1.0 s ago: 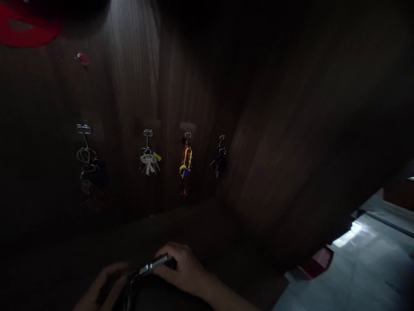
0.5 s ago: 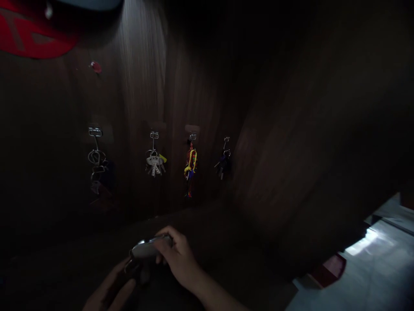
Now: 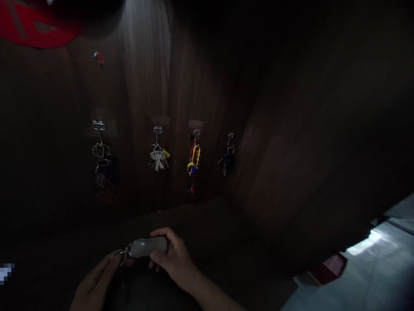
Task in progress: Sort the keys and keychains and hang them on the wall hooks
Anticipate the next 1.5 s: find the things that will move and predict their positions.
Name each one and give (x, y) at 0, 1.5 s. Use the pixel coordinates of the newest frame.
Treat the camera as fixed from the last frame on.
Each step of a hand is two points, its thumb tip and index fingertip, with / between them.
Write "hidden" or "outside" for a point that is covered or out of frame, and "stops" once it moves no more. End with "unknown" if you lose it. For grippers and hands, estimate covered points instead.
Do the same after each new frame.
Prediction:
gray fob keychain with white mouse-shaped tag: (144, 249) (125, 262)
left hand: (119, 255)/(125, 259) (109, 252)/(119, 249)
right hand: (146, 255)/(150, 237) (136, 286)/(133, 268)

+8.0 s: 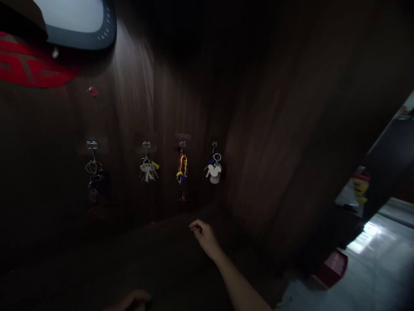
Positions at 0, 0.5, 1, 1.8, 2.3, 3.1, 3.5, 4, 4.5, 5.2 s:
dark key bunch with blue fob and red charm: (96, 184) (96, 184) (96, 184) (96, 184) (96, 184) (94, 180) (74, 196) hidden hidden hidden
right hand: (193, 228)/(189, 229) (193, 230)/(187, 232) (185, 254)/(182, 258) (190, 207)/(189, 181) (163, 240)/(156, 234) (117, 163)/(93, 148) (119, 165)/(93, 148) (168, 165)/(157, 155) (161, 178)/(149, 178) (164, 155)/(147, 146)

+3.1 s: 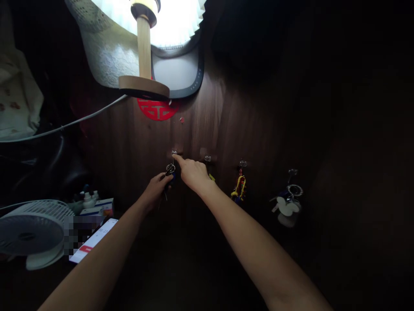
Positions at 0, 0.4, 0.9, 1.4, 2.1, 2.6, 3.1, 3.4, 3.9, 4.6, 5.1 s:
dark key bunch with blue fob and red charm: (169, 177) (159, 184) hidden hidden hidden hidden hidden hidden hidden hidden hidden
silver key bunch with yellow tag: (212, 178) (212, 178) (212, 178) (204, 179) (209, 183) (207, 180) (208, 174) (186, 242) (173, 239) stops
left hand: (175, 177)/(174, 178) (167, 176)/(164, 185) (157, 216)/(161, 215) (210, 177)/(207, 176) (207, 175)/(208, 179) (205, 174)/(205, 177) (204, 172)/(205, 173) (183, 240)/(185, 241) (173, 223)/(180, 219) (250, 197)/(248, 194) (252, 194)/(246, 193)
right hand: (184, 169)/(174, 156) (185, 171)/(174, 156) (222, 182)/(214, 170) (213, 191)/(203, 188) (220, 172)/(208, 161) (221, 171)/(206, 161) (223, 172)/(206, 162) (226, 176)/(207, 162) (246, 185)/(231, 174) (255, 199)/(241, 189) (262, 184)/(245, 170)

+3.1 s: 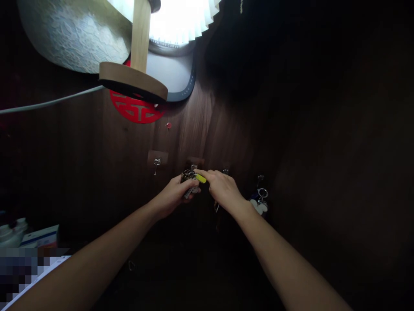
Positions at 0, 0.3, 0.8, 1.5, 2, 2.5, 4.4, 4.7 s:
silver key bunch with yellow tag: (192, 181) (168, 260) (154, 265) stops
keychain with yellow and red cords: (228, 198) (228, 198) (228, 198) (229, 197) (234, 191) (229, 182) hidden hidden
left hand: (199, 184)/(199, 185) (174, 264)/(175, 263) (160, 246)/(166, 238) (237, 204)/(233, 201) (240, 201)/(233, 201) (235, 188)/(229, 190) (292, 213)/(278, 204) (287, 212)/(273, 202)
right hand: (212, 182)/(194, 171) (216, 185)/(195, 171) (235, 194)/(221, 183) (240, 205)/(227, 196) (244, 190)/(229, 178) (242, 191)/(232, 172) (286, 198)/(269, 186) (281, 193)/(264, 180)

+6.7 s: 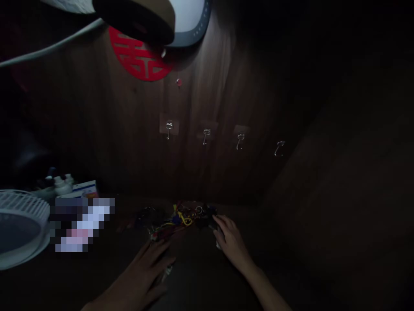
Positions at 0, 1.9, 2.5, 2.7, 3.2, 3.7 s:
keychain with yellow and red cords: (183, 219) (183, 219) (176, 230) (179, 228) (187, 221) (190, 217)
left hand: (162, 282)/(177, 257) (118, 201)/(121, 233) (130, 208)/(135, 200) (134, 215)/(138, 208) (127, 204)/(130, 202) (142, 218)/(146, 216)
right hand: (216, 230)/(212, 217) (224, 196)/(212, 227) (186, 225)/(179, 223) (188, 222)/(182, 222) (209, 214)/(204, 215) (209, 210)/(203, 206)

